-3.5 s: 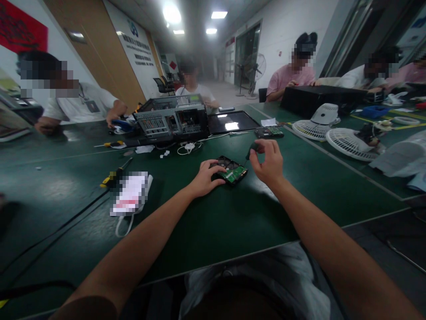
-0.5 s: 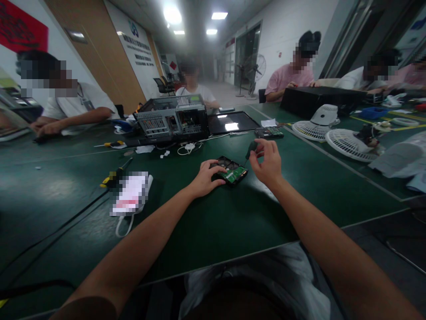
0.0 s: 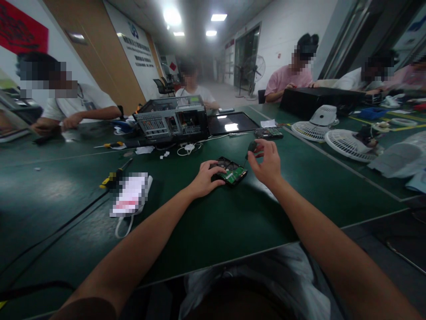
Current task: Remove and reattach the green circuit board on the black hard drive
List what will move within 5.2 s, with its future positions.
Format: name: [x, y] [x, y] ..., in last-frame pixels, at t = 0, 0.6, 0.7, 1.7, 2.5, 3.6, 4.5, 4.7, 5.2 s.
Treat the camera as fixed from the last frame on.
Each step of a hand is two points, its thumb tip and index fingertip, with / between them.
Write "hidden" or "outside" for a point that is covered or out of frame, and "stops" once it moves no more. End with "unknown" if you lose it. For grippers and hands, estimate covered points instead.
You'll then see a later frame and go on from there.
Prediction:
dark green-handled screwdriver: [252, 148] [251, 150] [252, 149] [254, 149] [251, 149] [253, 150] [254, 148] [254, 150] [275, 140]
right hand: [251, 153]/[255, 141] [249, 154]/[254, 145] [249, 154]/[255, 144] [256, 151]/[257, 143] [251, 153]/[255, 141] [250, 155]/[253, 139] [250, 155]/[253, 136] [249, 155]/[253, 137] [268, 140]/[274, 126]

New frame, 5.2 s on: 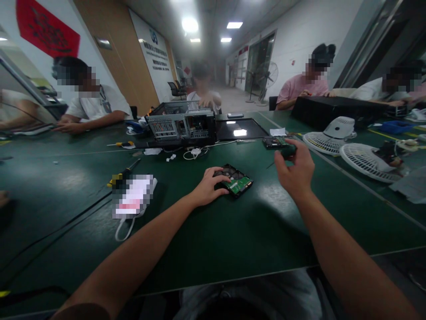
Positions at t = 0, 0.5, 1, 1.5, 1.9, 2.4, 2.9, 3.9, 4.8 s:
black hard drive with green circuit board: [234, 180] [235, 178] [236, 177] [238, 176] [238, 176] [238, 176] [238, 176] [245, 166] [245, 166]
dark green-handled screwdriver: [285, 154] [295, 158] [285, 157] [286, 158] [281, 159] [276, 165] [277, 164] [269, 164] [265, 162]
left hand: [227, 191]/[230, 181] [230, 189]/[230, 166] [234, 187]/[231, 163] [233, 164]/[225, 147] [225, 156]/[220, 153] [224, 157]/[221, 154] [229, 144]/[229, 144] [252, 175]/[251, 155] [245, 173]/[249, 161]
right hand: [277, 153]/[285, 138] [290, 158]/[292, 158] [281, 157]/[284, 157] [282, 157]/[283, 157] [278, 159]/[278, 159] [274, 165]/[273, 166] [274, 165]/[272, 165] [266, 164]/[262, 164] [260, 162]/[256, 161]

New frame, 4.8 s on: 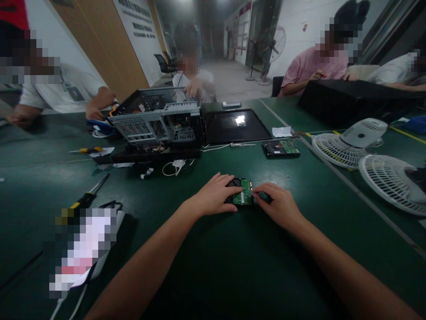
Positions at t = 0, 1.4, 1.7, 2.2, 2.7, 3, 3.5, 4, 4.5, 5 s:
black hard drive with green circuit board: [238, 191] [240, 193] [241, 193] [241, 193] [240, 192] [238, 193] [244, 198] [247, 196] [249, 197] [251, 192]
dark green-handled screwdriver: [264, 196] [260, 201] [260, 203] [262, 203] [280, 184] [280, 180] [279, 183] [276, 183] [273, 184] [263, 184]
left hand: [237, 209]/[243, 189] [243, 211]/[248, 198] [244, 211]/[248, 198] [244, 210]/[248, 197] [243, 208]/[245, 188] [239, 209]/[239, 179] [248, 224]/[247, 185] [254, 213]/[251, 198] [255, 210]/[258, 184] [265, 198]/[259, 171]
right hand: [257, 195]/[252, 193] [253, 200]/[248, 196] [253, 201]/[248, 196] [255, 200]/[249, 196] [273, 187]/[269, 174] [273, 183]/[276, 173] [272, 188]/[276, 174] [268, 189]/[271, 175] [266, 189]/[269, 173] [257, 194]/[261, 175]

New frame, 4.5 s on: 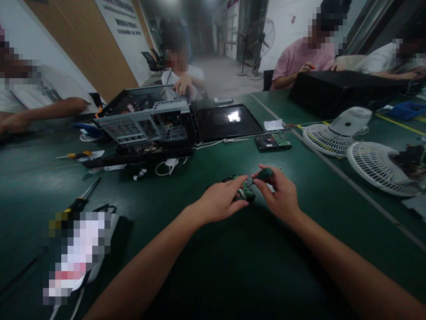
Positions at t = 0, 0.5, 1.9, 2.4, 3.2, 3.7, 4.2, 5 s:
black hard drive with green circuit board: [242, 190] [244, 186] [236, 196] [233, 197] [231, 192] stops
dark green-handled screwdriver: [264, 175] [254, 176] [247, 170] [246, 170] [243, 163] [245, 164] [240, 161] [244, 165]
left hand: [248, 202]/[249, 177] [256, 190]/[250, 164] [252, 176]/[254, 162] [248, 169]/[262, 163] [251, 167]/[255, 157] [245, 164]/[258, 155] [249, 165]/[248, 152] [251, 165]/[256, 156]
right hand: [257, 181]/[259, 165] [249, 186]/[252, 167] [242, 210]/[237, 202] [243, 209]/[237, 202] [236, 205]/[230, 193] stops

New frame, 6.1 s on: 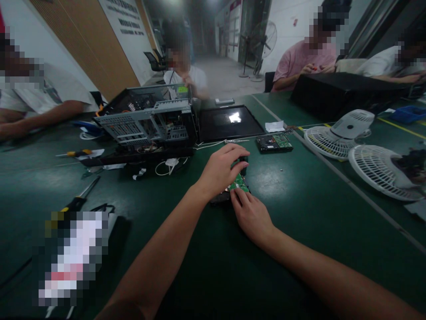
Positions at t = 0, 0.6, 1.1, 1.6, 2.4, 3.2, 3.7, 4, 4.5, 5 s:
left hand: [246, 163]/[252, 155] [252, 165]/[253, 157] [248, 162]/[254, 157] [251, 165]/[251, 156] [251, 165]/[248, 155] [245, 160]/[253, 155] [252, 165]/[250, 156] [252, 164]/[248, 157] [254, 165]/[252, 158] [249, 162]/[253, 155]

